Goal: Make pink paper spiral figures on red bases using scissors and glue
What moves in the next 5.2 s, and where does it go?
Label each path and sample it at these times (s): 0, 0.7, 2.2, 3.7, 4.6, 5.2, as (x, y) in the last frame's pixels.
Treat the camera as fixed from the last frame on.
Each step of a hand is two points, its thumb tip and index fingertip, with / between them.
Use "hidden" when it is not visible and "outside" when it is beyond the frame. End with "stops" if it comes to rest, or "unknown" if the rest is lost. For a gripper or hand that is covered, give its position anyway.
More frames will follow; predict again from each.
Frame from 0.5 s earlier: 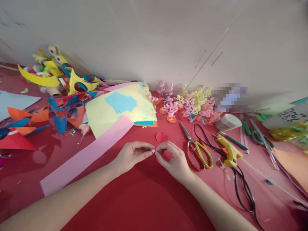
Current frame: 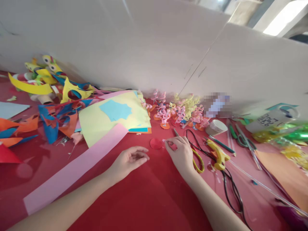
light blue paper square: (115, 110) (115, 110) (114, 109) (136, 145) stops
left hand: (147, 158)/(148, 152) (145, 158)/(148, 158) (116, 116)/(114, 115) (145, 149)/(148, 147) (147, 152)/(149, 148) (147, 154)/(150, 151)
right hand: (167, 143)/(165, 145) (172, 144)/(170, 144) (153, 158)/(156, 165) (155, 147)/(151, 151) (154, 149)/(151, 153) (151, 151)/(153, 154)

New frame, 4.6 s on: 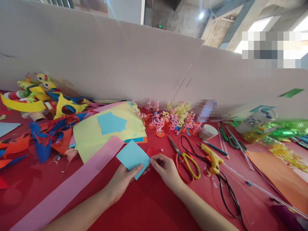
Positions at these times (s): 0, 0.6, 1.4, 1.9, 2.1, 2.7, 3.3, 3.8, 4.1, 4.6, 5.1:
light blue paper square: (133, 158) (133, 159) (137, 157) (134, 158) (133, 156) (133, 158) (134, 158) (135, 157) (137, 157) (138, 158) (140, 158)
left hand: (144, 163)/(146, 159) (145, 165)/(147, 162) (148, 174)/(151, 165) (146, 169)/(146, 170) (144, 167)/(144, 169) (147, 171)/(147, 172) (145, 170)/(145, 173) (145, 169)/(146, 173) (145, 170)/(145, 177) (146, 170)/(146, 175) (146, 171)/(146, 174)
right hand: (150, 160)/(149, 164) (148, 162)/(151, 165) (149, 162)/(153, 167) (147, 166)/(148, 169) (147, 166)/(146, 168) (146, 167)/(149, 170) (146, 167)/(149, 170) (145, 167)/(148, 169) (146, 167)/(151, 170) (145, 167)/(148, 170) (146, 166)/(152, 170)

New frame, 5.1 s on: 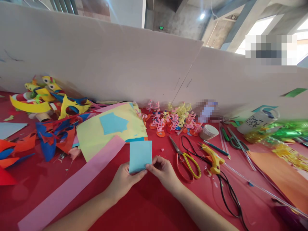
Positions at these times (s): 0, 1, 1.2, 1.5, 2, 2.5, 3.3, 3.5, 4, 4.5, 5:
left hand: (147, 170)/(147, 173) (146, 169)/(145, 173) (146, 169)/(144, 175) (145, 169)/(144, 176) (146, 169)/(143, 176) (146, 169)/(141, 177) (147, 169)/(144, 177) stops

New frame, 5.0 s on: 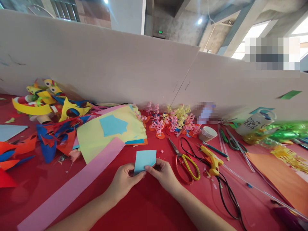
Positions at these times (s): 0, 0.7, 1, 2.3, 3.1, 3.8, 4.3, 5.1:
left hand: (146, 172)/(144, 177) (146, 172)/(143, 181) (147, 174)/(145, 183) (147, 175)/(143, 184) (146, 174)/(142, 183) (147, 174)/(142, 184) (147, 173)/(142, 181) (146, 171)/(142, 181)

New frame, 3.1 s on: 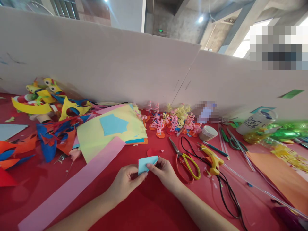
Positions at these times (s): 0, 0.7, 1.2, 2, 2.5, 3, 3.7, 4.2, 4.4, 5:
left hand: (147, 173)/(142, 182) (147, 173)/(143, 183) (147, 172)/(142, 180) (146, 170)/(142, 180) (146, 171)/(142, 179) (148, 170)/(147, 179) (146, 175)/(144, 181) (143, 166)/(144, 162) (142, 162)/(142, 163) (144, 164)/(148, 167)
right hand: (148, 165)/(148, 168) (147, 167)/(147, 167) (148, 164)/(150, 167) (147, 166)/(147, 168) (146, 167)/(147, 169) (146, 166)/(148, 171) (146, 168)/(149, 173) (150, 160)/(153, 168) (148, 163)/(151, 170) (143, 168)/(146, 178)

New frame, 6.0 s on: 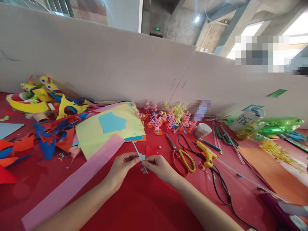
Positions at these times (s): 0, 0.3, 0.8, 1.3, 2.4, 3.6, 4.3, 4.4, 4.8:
light blue paper square: (141, 158) (143, 160) (142, 158) (139, 156) (144, 163) (144, 158) (136, 150) stops
yellow hot glue gun: (207, 153) (207, 153) (209, 152) (211, 151) (167, 148) (175, 144) (157, 158) stops
left hand: (141, 158)/(142, 158) (145, 160)/(146, 165) (144, 159)/(143, 157) (141, 156)/(140, 155) (147, 165)/(143, 164) (145, 162)/(143, 159) (138, 153)/(136, 150) stops
right hand: (142, 162)/(139, 169) (145, 164)/(140, 172) (185, 144)/(186, 148) (207, 155)/(216, 159) (155, 158)/(157, 154) (168, 148)/(163, 148) (154, 164)/(158, 173) stops

